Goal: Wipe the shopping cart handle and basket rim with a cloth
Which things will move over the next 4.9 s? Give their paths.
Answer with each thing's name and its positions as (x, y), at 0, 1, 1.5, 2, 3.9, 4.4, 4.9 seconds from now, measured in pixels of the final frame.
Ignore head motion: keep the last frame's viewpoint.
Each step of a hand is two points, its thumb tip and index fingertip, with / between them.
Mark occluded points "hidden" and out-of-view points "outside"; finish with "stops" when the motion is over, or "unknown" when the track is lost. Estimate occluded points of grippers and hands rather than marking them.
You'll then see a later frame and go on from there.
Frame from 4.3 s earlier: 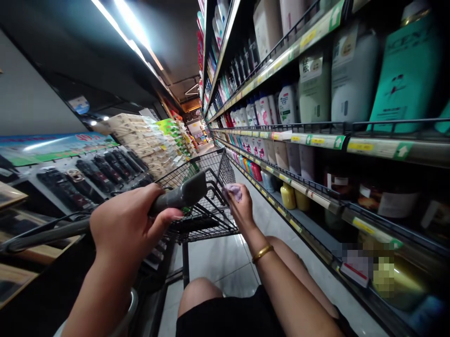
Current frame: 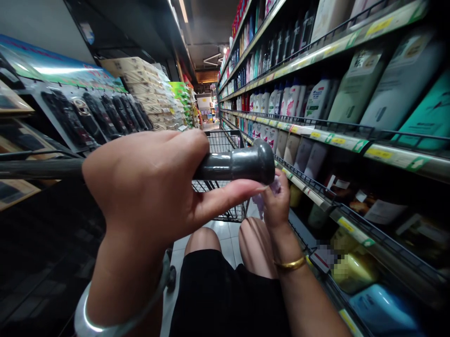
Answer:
black wire shopping cart: (211, 185) (207, 182) (210, 174) (208, 170) (190, 207) (185, 207) (175, 208)
light purple cloth: (264, 194) (274, 192) (266, 167) (259, 175) (269, 183) (270, 179) (259, 186)
left hand: (256, 189)/(186, 179) (258, 182)/(197, 183) (239, 185)/(194, 180) (224, 189)/(191, 174) (254, 176)/(198, 175) (253, 177)/(197, 177) (254, 180)/(201, 174)
right hand: (258, 182)/(263, 174) (278, 178)/(273, 178) (260, 159)/(265, 157) (250, 177)/(253, 167) (268, 171)/(270, 158) (267, 160)/(264, 153) (266, 167)/(260, 157)

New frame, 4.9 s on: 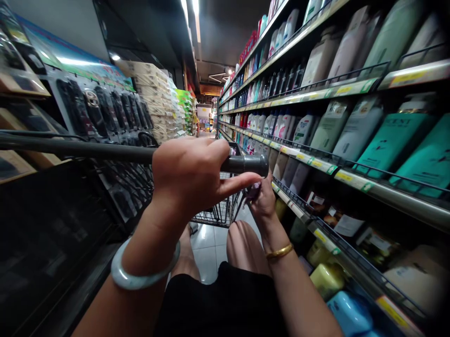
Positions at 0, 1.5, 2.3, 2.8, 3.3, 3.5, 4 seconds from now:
black wire shopping cart: (200, 190) (199, 184) (192, 179) (184, 179) (191, 176) (209, 179) (211, 177)
light purple cloth: (254, 190) (246, 197) (243, 207) (247, 208) (256, 198) (254, 201) (272, 194)
left hand: (258, 176)/(220, 169) (262, 170)/(222, 166) (270, 166)/(230, 163) (290, 169)/(250, 161) (244, 149)/(233, 139) (206, 148)/(190, 139) (208, 160)/(190, 157)
right hand: (262, 174)/(257, 167) (248, 187)/(252, 185) (243, 192)/(245, 191) (251, 191)/(251, 190) (259, 192)/(264, 188) (261, 191)/(265, 189) (282, 183)/(285, 181)

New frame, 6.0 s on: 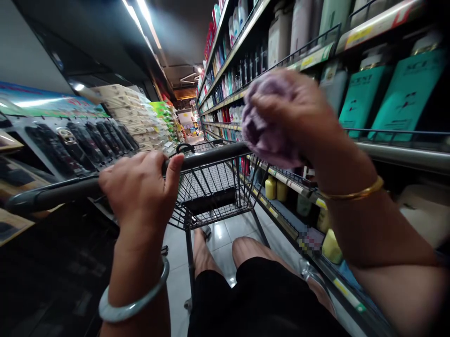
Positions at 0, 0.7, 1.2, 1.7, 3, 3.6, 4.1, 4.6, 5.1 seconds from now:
black wire shopping cart: (210, 183) (208, 195) (204, 197) (205, 200) (207, 198) (210, 194) (214, 189) (207, 192) (205, 196)
light purple cloth: (269, 122) (242, 135) (222, 135) (203, 162) (202, 172) (216, 166) (219, 154) (168, 140) (174, 161)
left hand: (180, 157)/(167, 171) (184, 155)/(176, 169) (182, 159)/(175, 170) (175, 158)/(175, 169) (226, 159)/(193, 86) (212, 168)/(209, 146) (234, 166)/(221, 146) (168, 146)/(156, 120) (179, 172)/(180, 150)
right hand: (249, 102)/(244, 91) (228, 143)/(222, 129) (211, 140)/(207, 132) (197, 174)/(199, 150) (188, 188)/(167, 163) (219, 138)/(233, 149) (226, 136)/(234, 144) (224, 135)/(234, 148) (226, 136)/(236, 148)

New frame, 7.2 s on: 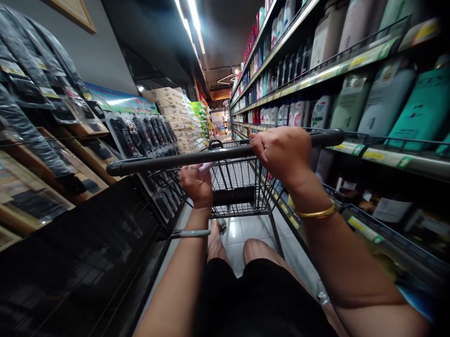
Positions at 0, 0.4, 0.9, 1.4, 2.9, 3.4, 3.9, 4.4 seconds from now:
black wire shopping cart: (232, 183) (237, 180) (235, 176) (239, 179) (236, 174) (232, 177) stops
light purple cloth: (205, 168) (225, 168) (243, 168) (246, 167) (243, 187) (238, 189) (227, 195) (220, 193)
left hand: (205, 168)/(203, 165) (228, 168)/(226, 166) (241, 168)/(243, 166) (247, 168)/(248, 166) (242, 185)/(244, 186) (239, 188)/(239, 189) (224, 194)/(227, 194) (218, 192)/(220, 189)
right hand: (251, 134)/(259, 147) (252, 135)/(259, 146) (272, 173)/(261, 164) (256, 165)/(253, 153) (257, 167)/(254, 160) (257, 170)/(256, 156) (230, 171)/(229, 161) (231, 172)/(230, 161)

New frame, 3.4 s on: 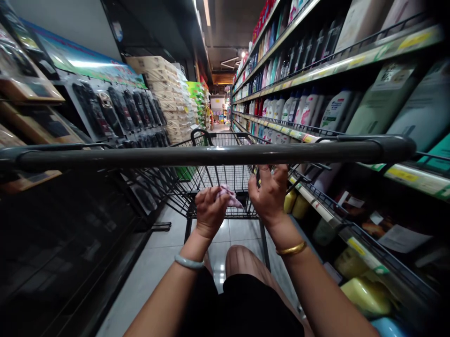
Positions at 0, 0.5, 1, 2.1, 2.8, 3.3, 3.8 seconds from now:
black wire shopping cart: (219, 183) (218, 183) (216, 183) (213, 184) (213, 181) (213, 180) (196, 184)
light purple cloth: (227, 197) (212, 201) (204, 197) (193, 202) (163, 182) (165, 190) hidden
left hand: (228, 195)/(228, 196) (209, 199)/(212, 199) (201, 195)/(205, 193) (190, 202)/(190, 199) (166, 183)/(158, 183) (165, 192)/(156, 191) unknown
right hand: (254, 176)/(255, 158) (218, 174)/(219, 159) (220, 175)/(220, 160) (221, 176)/(221, 159) (221, 176)/(220, 163) (222, 176)/(219, 165) (290, 157)/(275, 139)

